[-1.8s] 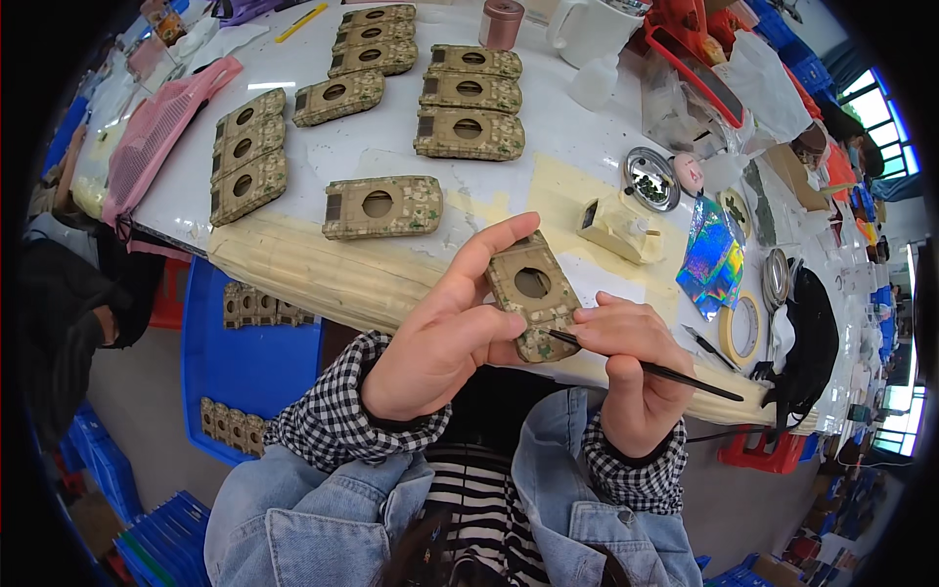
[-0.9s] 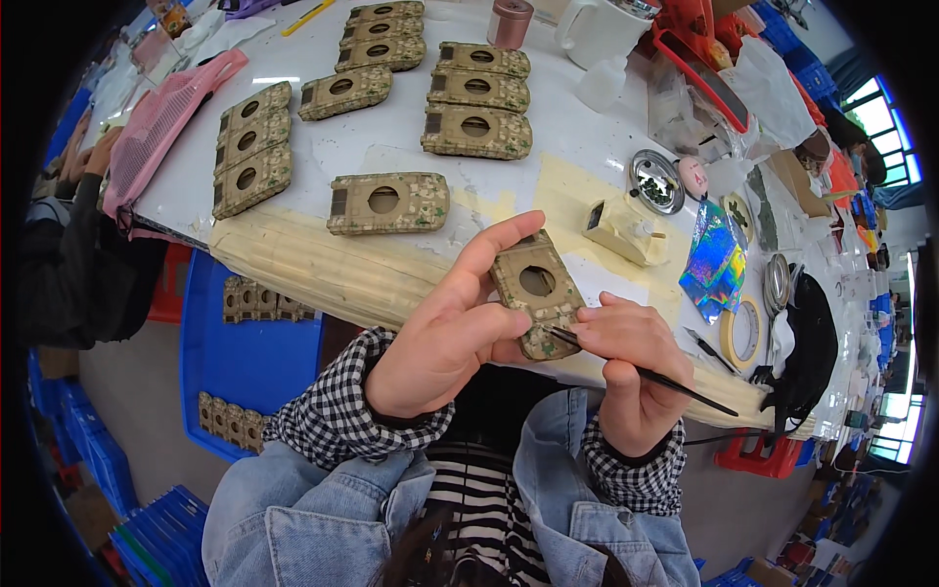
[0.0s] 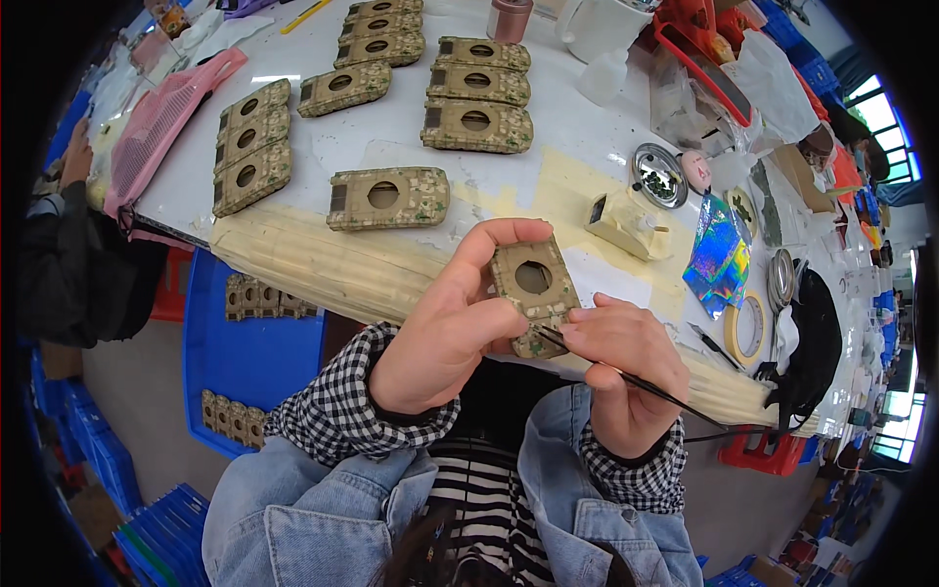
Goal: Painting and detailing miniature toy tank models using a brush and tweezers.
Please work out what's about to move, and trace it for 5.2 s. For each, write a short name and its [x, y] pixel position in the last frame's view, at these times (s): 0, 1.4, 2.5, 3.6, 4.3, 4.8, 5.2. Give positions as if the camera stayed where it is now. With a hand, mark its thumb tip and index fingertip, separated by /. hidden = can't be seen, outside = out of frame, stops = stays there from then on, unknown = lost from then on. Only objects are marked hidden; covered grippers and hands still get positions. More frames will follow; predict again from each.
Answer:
camouflage toy tank hull: [536, 293] [543, 296] [555, 291] hidden [550, 288] [550, 283] [537, 274]
black tweezers: [634, 379] [649, 367] [671, 348] [669, 345] [667, 345] [697, 318] [685, 284]
left hand: [523, 319]/[543, 232] [516, 315]/[545, 240] [536, 288]/[543, 224] unknown
right hand: [566, 378]/[575, 340] [609, 364]/[591, 336] [648, 341]/[613, 317] [637, 335]/[610, 313] [642, 340]/[613, 311] [678, 300]/[671, 282] [662, 246]/[677, 232]

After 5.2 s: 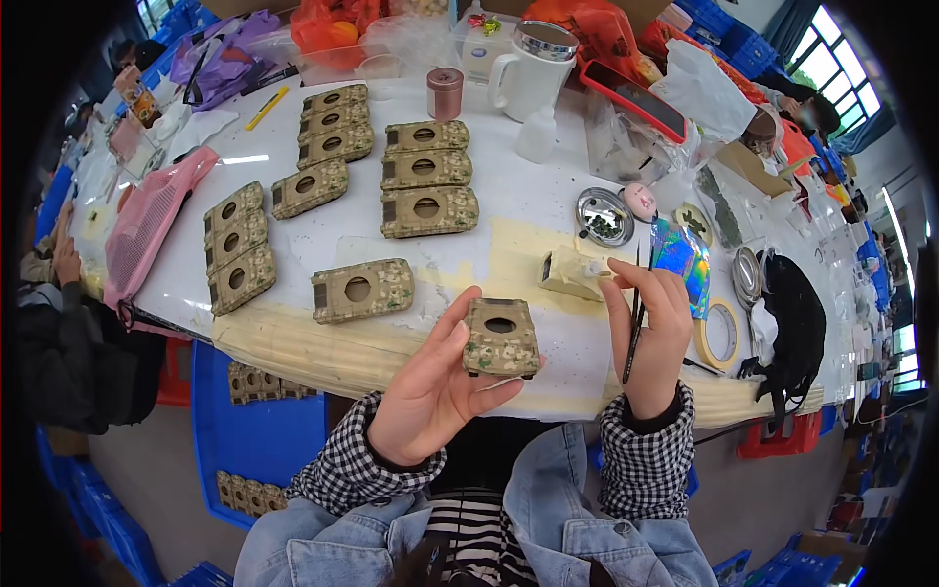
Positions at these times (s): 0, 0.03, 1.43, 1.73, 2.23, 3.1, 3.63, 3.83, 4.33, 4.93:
camouflage toy tank hull: [500, 336] [500, 336] [522, 356] [520, 356] [472, 342] [474, 352] [472, 352] [472, 352] [492, 347] [511, 354]
black tweezers: [638, 314] [637, 312] [611, 364] [632, 356] [639, 304] [648, 378] [646, 376] [645, 376] [668, 370] [628, 389]
small wooden glue toothpick: [606, 273] [605, 273] [561, 354] [586, 342] [606, 268] stops
left hand: [451, 321]/[485, 289] [450, 321]/[485, 290] [480, 340]/[503, 305] [477, 340]/[501, 303] [418, 327]/[465, 282] [407, 334]/[471, 287] [403, 330]/[473, 286] [407, 329]/[474, 288] [442, 331]/[480, 293] [471, 342]/[507, 314]
right hand: [611, 285]/[621, 269] [611, 283]/[620, 269] [566, 352]/[566, 342] [598, 335]/[594, 328] [616, 278]/[630, 257] [618, 373]/[610, 371] [614, 371]/[607, 372] [614, 372]/[607, 373] [644, 364]/[630, 363] [563, 385]/[557, 371]

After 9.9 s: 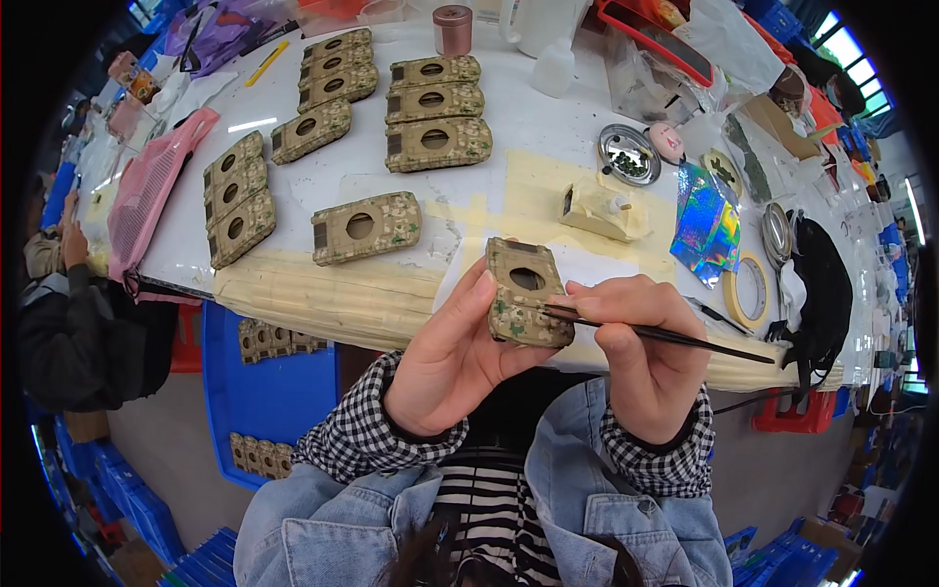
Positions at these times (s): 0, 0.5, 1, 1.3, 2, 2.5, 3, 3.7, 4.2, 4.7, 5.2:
camouflage toy tank hull: [530, 292] [516, 284] [518, 284] [521, 288] [521, 290] [521, 291] [507, 286] [508, 285] [513, 285] [517, 286] [521, 286]
black tweezers: [657, 335] [689, 263] [667, 251] [695, 317] [642, 316] [704, 289] [674, 253] [667, 313] [660, 309] [661, 308] [698, 301]
small wooden glue toothpick: [625, 207] [625, 207] [631, 203] [633, 282] [573, 295] [649, 238] [635, 206] stops
left hand: [476, 271]/[531, 255] [456, 264]/[521, 255] [458, 264]/[525, 256] [470, 270]/[530, 257] unknown
right hand: [589, 331]/[586, 308] [658, 228]/[671, 215] [639, 210]/[652, 202] [631, 282]/[650, 267] [578, 294]/[589, 286] [664, 236]/[665, 235] [645, 209]/[671, 176] [628, 321]/[625, 318] [624, 318]/[622, 319] [625, 316]/[622, 319] [656, 301]/[650, 297]

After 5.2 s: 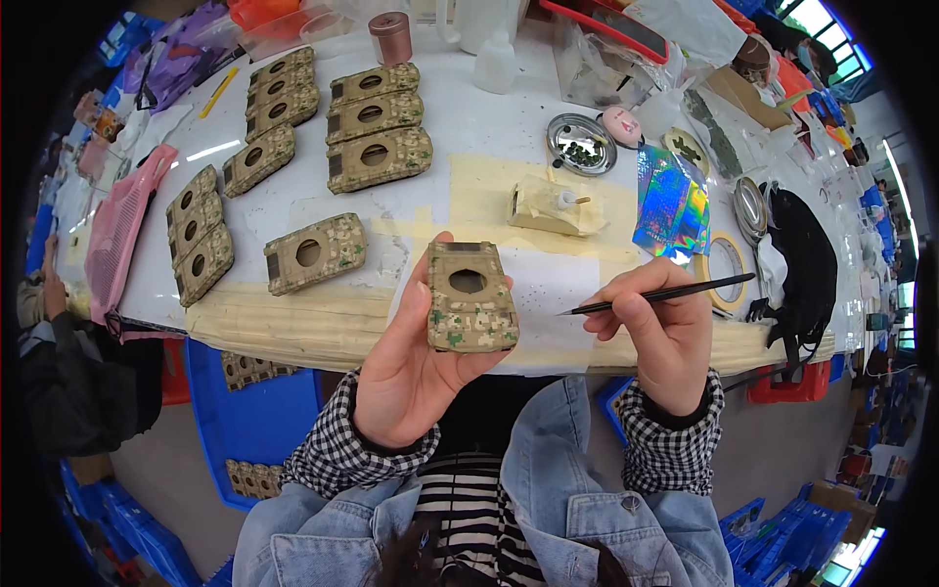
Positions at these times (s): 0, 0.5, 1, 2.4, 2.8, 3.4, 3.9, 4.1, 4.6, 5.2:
black tweezers: [659, 295] [629, 311] [618, 305] [616, 301] [613, 298] [610, 295] [607, 294] [625, 286] [644, 251] [668, 287]
small wooden glue toothpick: [581, 201] [581, 201] [581, 201] [581, 201] [581, 201] [581, 201] [581, 201] [581, 201] [581, 201] [606, 235]
right hand: [612, 299]/[607, 295] [537, 319]/[539, 308] [527, 317]/[533, 309] [529, 310]/[532, 305] [527, 307]/[531, 302] unknown

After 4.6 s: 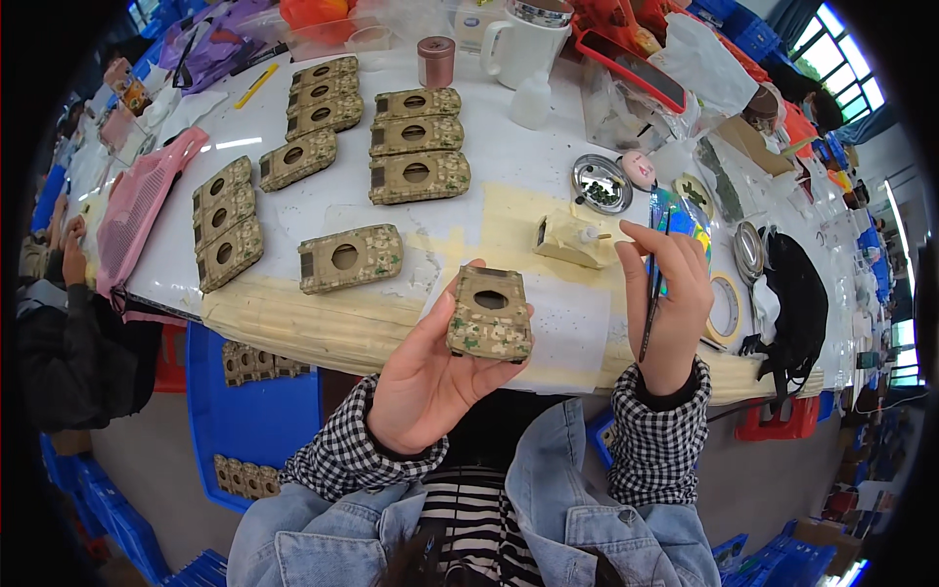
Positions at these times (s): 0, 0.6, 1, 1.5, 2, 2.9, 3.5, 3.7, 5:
camouflage toy tank hull: [490, 313] [489, 312] [495, 317] [488, 315] [481, 313] [471, 311] [478, 310] stops
black tweezers: [653, 285] [674, 315] [618, 330] [614, 327] [671, 282] [633, 314] [619, 311] stops
small wooden glue toothpick: [603, 236] [624, 268] [551, 317] [549, 317] [623, 232] [602, 235] stops
right hand: [627, 248]/[635, 233] [628, 271]/[638, 262] [569, 311]/[570, 305] [572, 306]/[571, 307] [648, 230]/[652, 231] [601, 320]/[594, 317] [588, 315]/[581, 315] stops

